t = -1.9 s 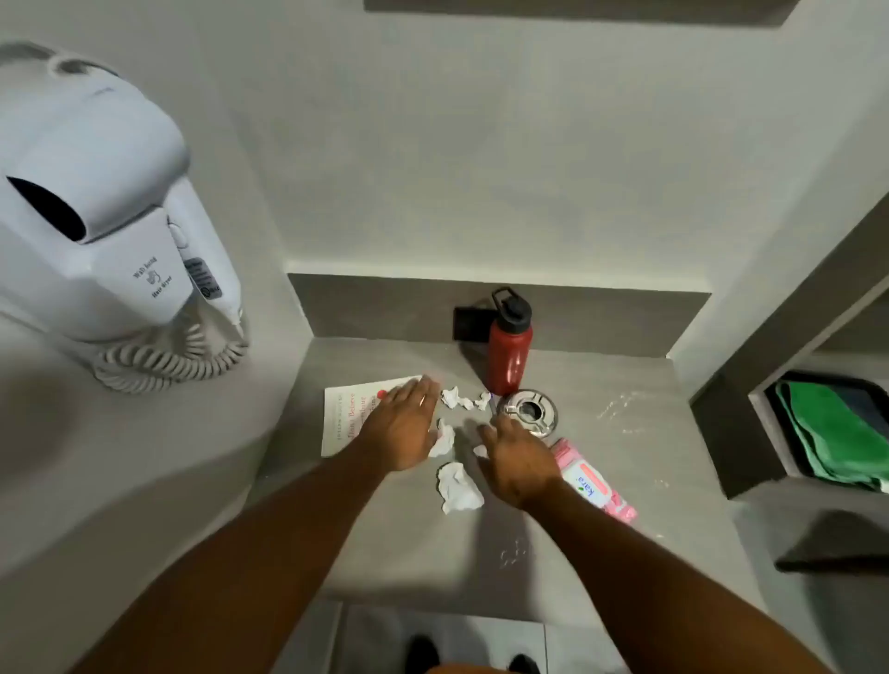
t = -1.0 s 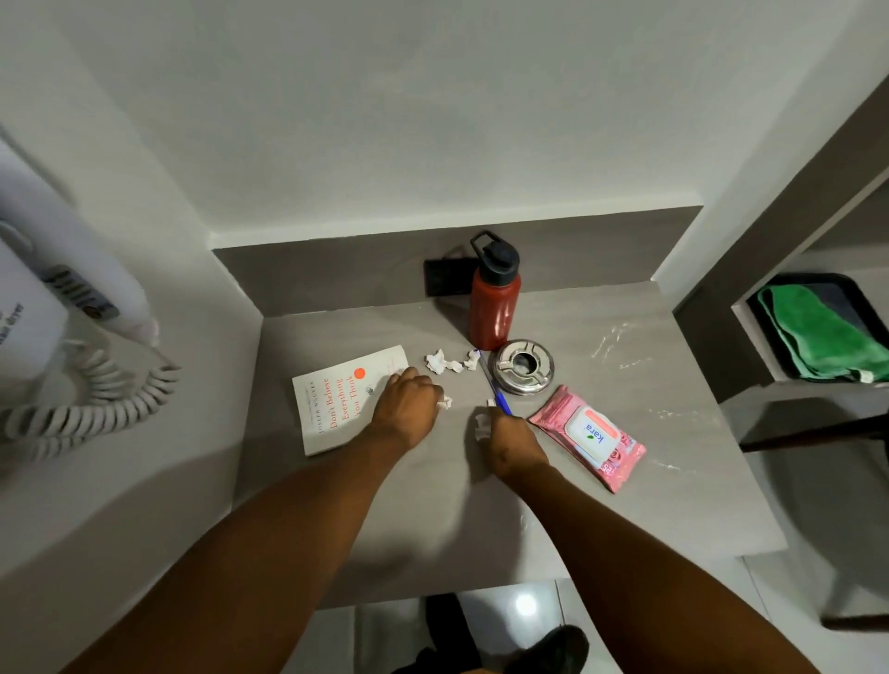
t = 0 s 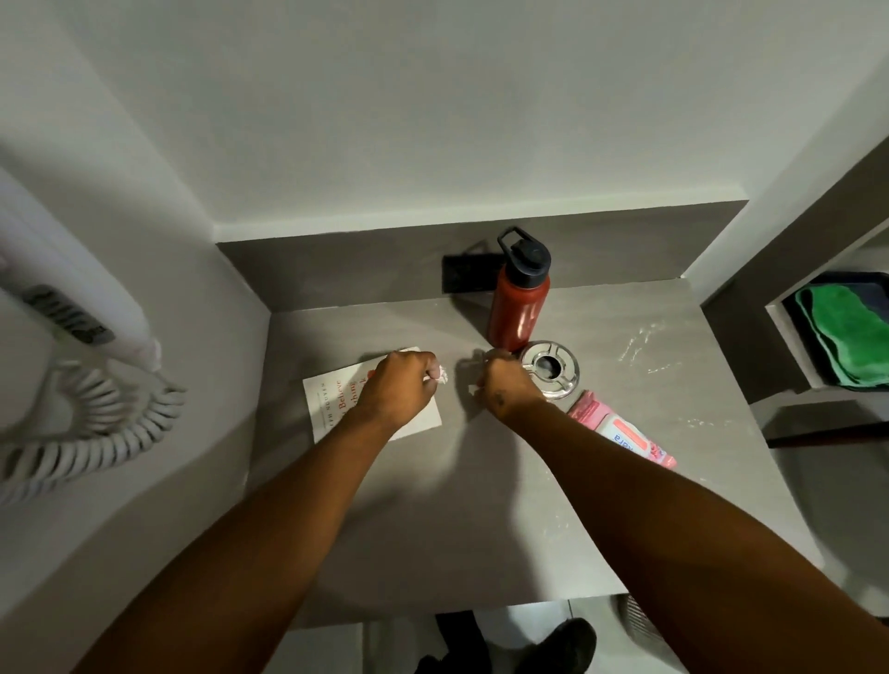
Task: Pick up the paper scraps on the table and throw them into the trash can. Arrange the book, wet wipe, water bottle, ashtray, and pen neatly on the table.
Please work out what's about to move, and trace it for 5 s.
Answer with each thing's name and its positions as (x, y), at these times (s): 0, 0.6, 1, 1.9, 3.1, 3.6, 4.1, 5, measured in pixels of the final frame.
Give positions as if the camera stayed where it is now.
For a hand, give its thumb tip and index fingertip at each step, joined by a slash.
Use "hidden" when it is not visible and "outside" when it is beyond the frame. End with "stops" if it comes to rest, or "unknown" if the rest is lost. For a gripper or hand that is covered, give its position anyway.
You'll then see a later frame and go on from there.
crumpled white paper scrap: (474, 391) (495, 433) (749, 523) (768, 653) hidden hidden hidden hidden
crumpled white paper scrap: (438, 375) (440, 402) (671, 480) (740, 637) hidden hidden hidden hidden
white paperback book: (356, 396) (356, 396) (356, 396) (356, 396) (356, 396) (356, 396) (369, 413) (297, 517)
left hand: (430, 380)/(437, 379) (438, 408)/(439, 405) (664, 485)/(671, 483) (730, 648)/(730, 638) (658, 475)/(642, 414) (419, 442)/(382, 406) (342, 434)/(306, 419) (309, 586)/(297, 487)
right hand: (483, 388)/(483, 374) (499, 439)/(491, 430) (708, 518)/(718, 523) (737, 652)/(741, 649) (690, 467)/(695, 419) (440, 417)/(437, 374) (379, 411)/(372, 366) (336, 521)/(341, 532)

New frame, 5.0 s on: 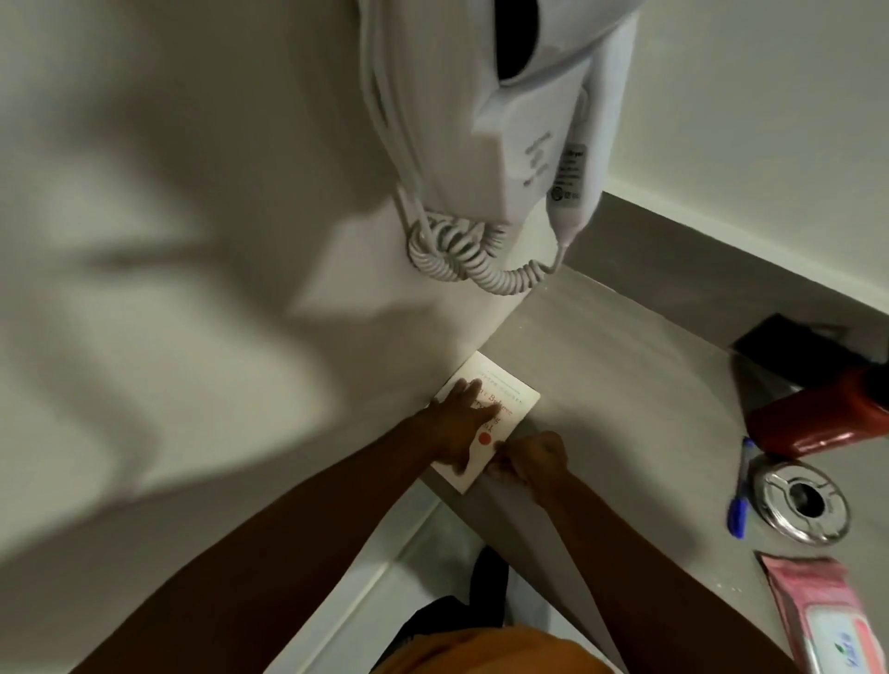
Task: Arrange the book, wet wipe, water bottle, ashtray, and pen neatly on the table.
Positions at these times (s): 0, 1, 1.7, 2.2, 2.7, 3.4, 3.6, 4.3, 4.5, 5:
white paperback book: (481, 418) (464, 409) stops
pink wet wipe pack: hidden (818, 619) (541, 362) (553, 365) (542, 357) stops
red water bottle with black cap: (822, 414) (822, 414) (822, 414) (822, 414) (822, 414) (673, 274) (605, 238) (577, 251) stops
left hand: (457, 470)/(493, 398) (808, 624)/(856, 603) (535, 367)/(548, 327) (549, 376)/(558, 313) (801, 434)/(793, 372) (686, 303)/(658, 261) (616, 265)/(592, 232) (595, 313)/(565, 273) (699, 412)/(684, 373) (796, 484)/(790, 459)
right hand: (500, 446)/(499, 457) (827, 661)/outside (547, 388)/(574, 339) (563, 375)/(589, 332) outside (704, 296)/(693, 278) (633, 255)/(623, 241) (656, 318)/(660, 292) (826, 439)/(847, 427) (840, 535)/(839, 522)

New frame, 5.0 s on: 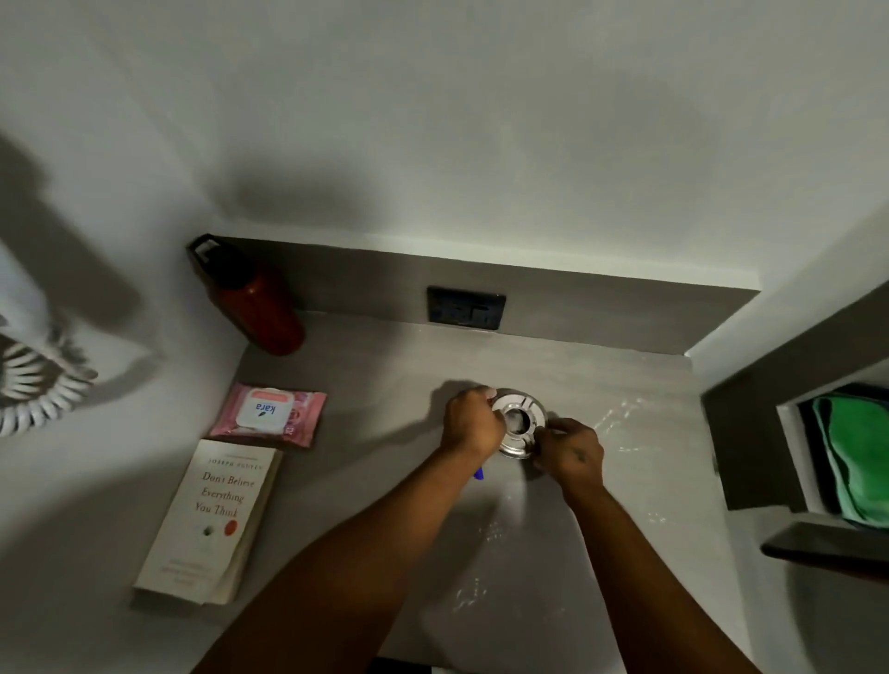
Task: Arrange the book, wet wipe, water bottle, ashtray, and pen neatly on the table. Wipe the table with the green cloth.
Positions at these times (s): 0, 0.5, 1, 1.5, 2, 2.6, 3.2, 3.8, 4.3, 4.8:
round metal ashtray: (515, 422) (360, 343) (345, 340) stops
blue ballpoint pen: (478, 466) (475, 452) (472, 438) (469, 425) (456, 450) (209, 497) (197, 517) stops
green cloth: (856, 456) (856, 456) (856, 456) (856, 456) (856, 456) (856, 456) (856, 456) (856, 456) (844, 470) (835, 481)
left hand: (498, 413)/(493, 394) (335, 354)/(337, 337) (325, 347)/(324, 330) (446, 424)/(467, 401) (419, 447)/(437, 434) (202, 521)/(198, 500) (351, 481)/(343, 435) (846, 456)/(846, 411) (852, 436)/(850, 404) (846, 449)/(854, 429)
right hand: (537, 434)/(537, 423) (375, 354)/(380, 341) (394, 346)/(394, 335) (466, 454)/(475, 444) (467, 457)/(474, 444) (216, 468)/(212, 471) (373, 447)/(366, 419) (880, 480)/outside outside outside

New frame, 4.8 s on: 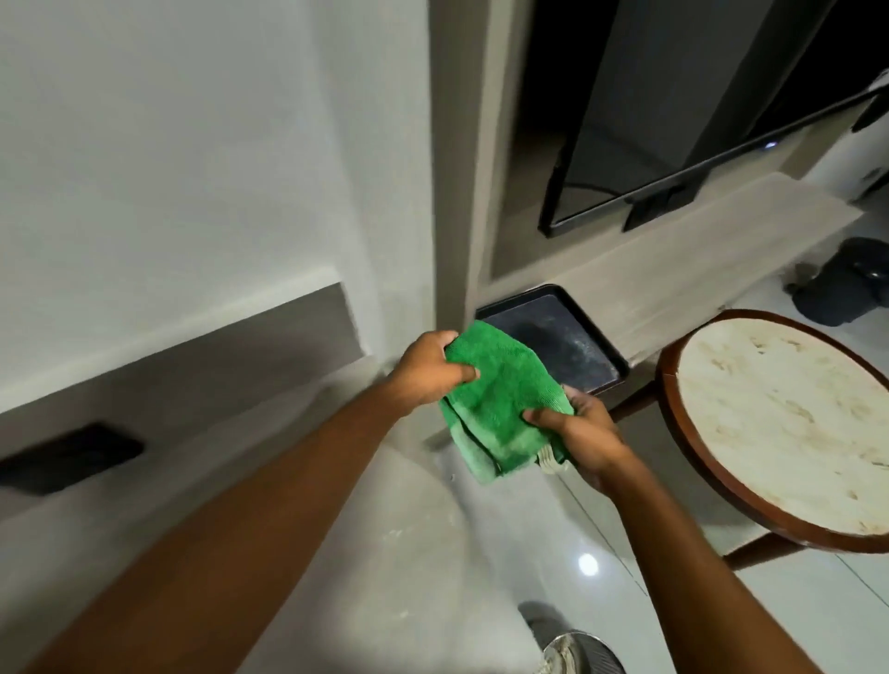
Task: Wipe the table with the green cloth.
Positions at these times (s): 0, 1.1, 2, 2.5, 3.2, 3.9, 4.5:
green cloth: (503, 399) outside (262, 649) (326, 592) (460, 641) (349, 537) (419, 451)
left hand: (475, 378)/(475, 356) outside outside outside outside outside outside
right hand: (523, 420)/(525, 399) outside outside/(162, 647) (196, 650)/(234, 592) outside/(357, 628) (243, 575)/(234, 541) (343, 443)/(360, 414)

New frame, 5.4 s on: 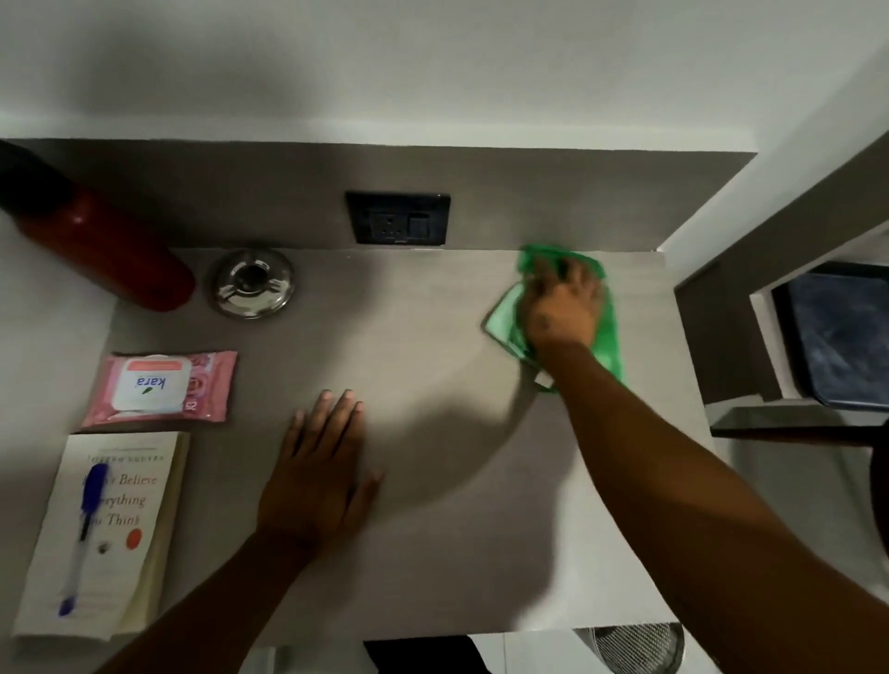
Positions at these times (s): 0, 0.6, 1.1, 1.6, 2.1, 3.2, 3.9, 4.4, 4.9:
green cloth: (558, 317) (617, 372) (617, 391) (571, 521) (591, 568) (346, 514) (414, 470) (441, 369) (444, 339)
left hand: (377, 470)/(361, 412) (373, 469)/(358, 409) (374, 469)/(359, 407) (373, 468)/(357, 407) (373, 469)/(358, 408) (422, 502)/(402, 447) (476, 492)/(489, 443) (494, 390)/(503, 345) (502, 351)/(490, 300)
right hand: (537, 286)/(545, 267) (581, 339)/(590, 314) (577, 358)/(590, 330) (537, 481)/(568, 446) (553, 522)/(589, 486) (549, 495)/(556, 450) (549, 487)/(555, 444) stops

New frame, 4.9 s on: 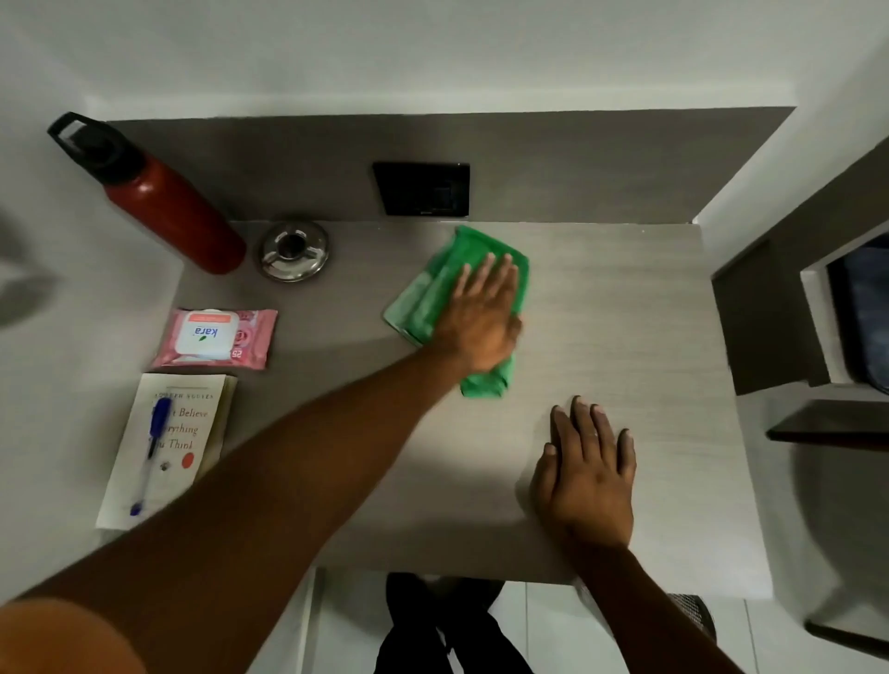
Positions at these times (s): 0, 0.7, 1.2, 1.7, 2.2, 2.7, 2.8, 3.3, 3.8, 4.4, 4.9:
green cloth: (463, 306) (470, 444) (578, 476) (687, 431) (661, 265) (608, 363) (590, 425) (590, 526) (845, 441) outside outside
left hand: (518, 319)/(509, 269) (384, 402)/(379, 362) (479, 404)/(460, 353) (529, 389)/(504, 337) (525, 395)/(506, 338) (515, 384)/(510, 339) (508, 401)/(510, 358) (584, 481)/(545, 404) (770, 389)/(754, 359) outside/(883, 263) (620, 307)/(625, 245)
right hand: (555, 450)/(563, 412) (441, 401)/(482, 365) (549, 425)/(589, 392) (717, 374)/(728, 377) (684, 234)/(697, 235) (563, 334)/(579, 302) (544, 395)/(553, 357) (560, 535)/(620, 531) (799, 475)/(797, 451) outside (662, 263)/(675, 239)

